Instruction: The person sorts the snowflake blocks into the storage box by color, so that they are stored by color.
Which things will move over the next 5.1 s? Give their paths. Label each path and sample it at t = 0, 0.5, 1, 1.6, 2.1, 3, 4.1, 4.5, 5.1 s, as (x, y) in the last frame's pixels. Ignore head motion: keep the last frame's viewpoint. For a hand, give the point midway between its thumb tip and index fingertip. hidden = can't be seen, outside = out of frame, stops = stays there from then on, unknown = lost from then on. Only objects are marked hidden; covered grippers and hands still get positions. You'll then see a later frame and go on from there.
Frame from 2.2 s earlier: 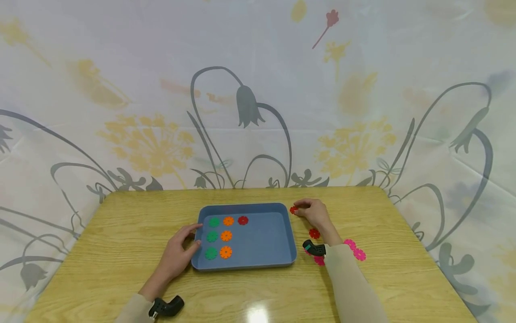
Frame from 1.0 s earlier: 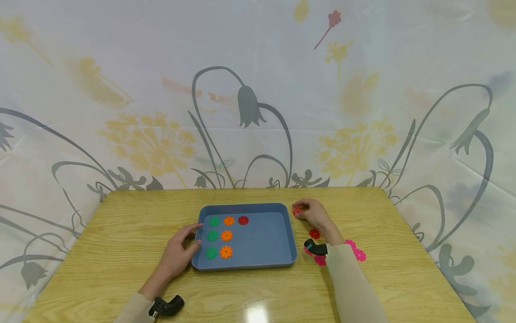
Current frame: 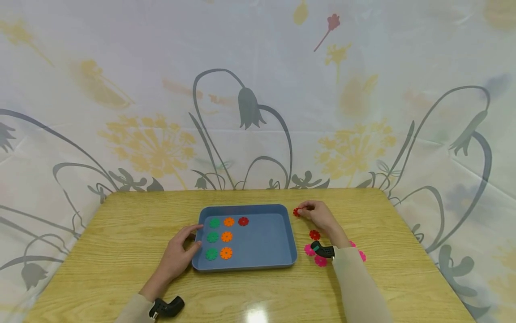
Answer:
red snowflake block: (298, 213) (300, 206) (295, 203) (276, 206) (261, 210) (247, 227) (244, 233) stops
right hand: (300, 210) (303, 203) (299, 200) (279, 202) (265, 207) (251, 223) (249, 228) stops

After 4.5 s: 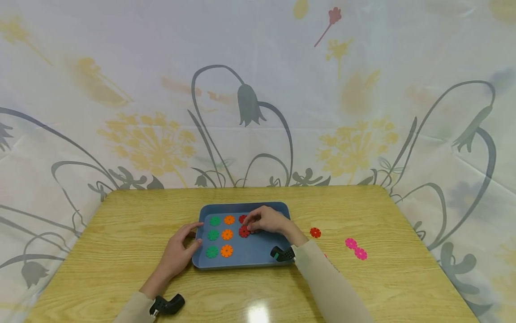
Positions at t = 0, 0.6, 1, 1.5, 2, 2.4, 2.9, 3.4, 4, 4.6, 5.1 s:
red snowflake block: (315, 232) (315, 232) (315, 232) (315, 232) (315, 232) (315, 232) (315, 232) (317, 230) (317, 223) (303, 212) (285, 211)
right hand: (248, 227) (249, 226) (254, 216) (282, 208) (311, 216) (315, 225) (315, 230) (316, 230) (318, 219) (306, 211) (287, 209)

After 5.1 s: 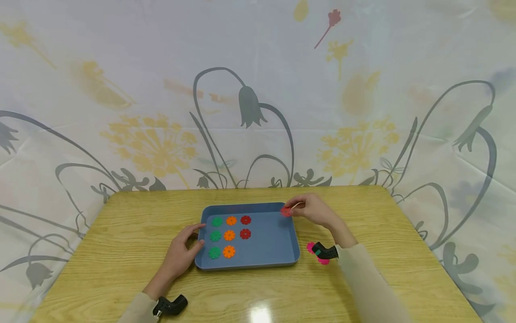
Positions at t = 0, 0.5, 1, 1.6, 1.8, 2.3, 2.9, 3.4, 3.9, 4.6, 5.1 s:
red snowflake block: (286, 212) (269, 216) (258, 223) (249, 243) (247, 246) (247, 249) stops
right hand: (288, 209) (270, 214) (260, 220) (251, 237) (250, 241) (250, 243) (250, 244) (250, 243) (255, 233) (293, 214) (331, 220)

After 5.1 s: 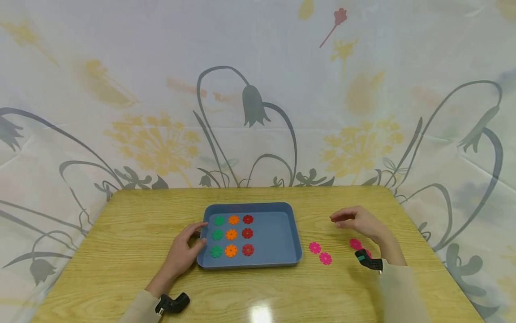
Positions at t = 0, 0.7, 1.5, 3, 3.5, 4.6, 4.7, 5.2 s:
pink snowflake block: (356, 244) (351, 240) (351, 234) (342, 223) (330, 218) (295, 210) (291, 209) (277, 210)
right hand: (334, 221) (349, 237) (350, 230) (345, 219) (331, 215) (296, 208) (293, 207) (279, 208)

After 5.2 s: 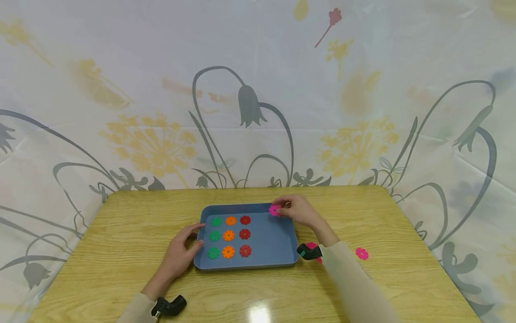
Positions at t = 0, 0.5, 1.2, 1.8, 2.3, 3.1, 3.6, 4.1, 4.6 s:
pink snowflake block: (274, 210) (265, 215) (259, 217) stops
right hand: (276, 208) (268, 212) (262, 215) (261, 215) (263, 214) (282, 206) (306, 214) (316, 232) (314, 244)

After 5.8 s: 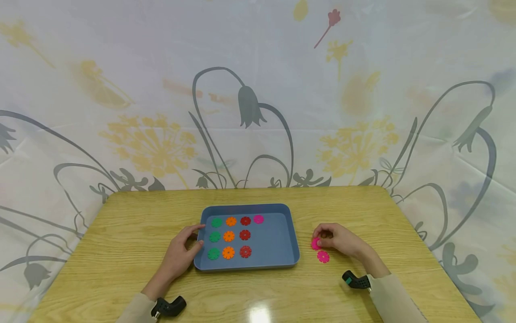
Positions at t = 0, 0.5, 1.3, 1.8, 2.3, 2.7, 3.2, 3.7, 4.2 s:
pink snowflake block: (316, 243) (318, 237) (312, 224) (293, 220) (275, 216) (264, 216) (260, 220) (259, 226) (259, 228)
right hand: (316, 239) (318, 233) (313, 221) (296, 215) (277, 212) (266, 212) (263, 216) (262, 222) (262, 223)

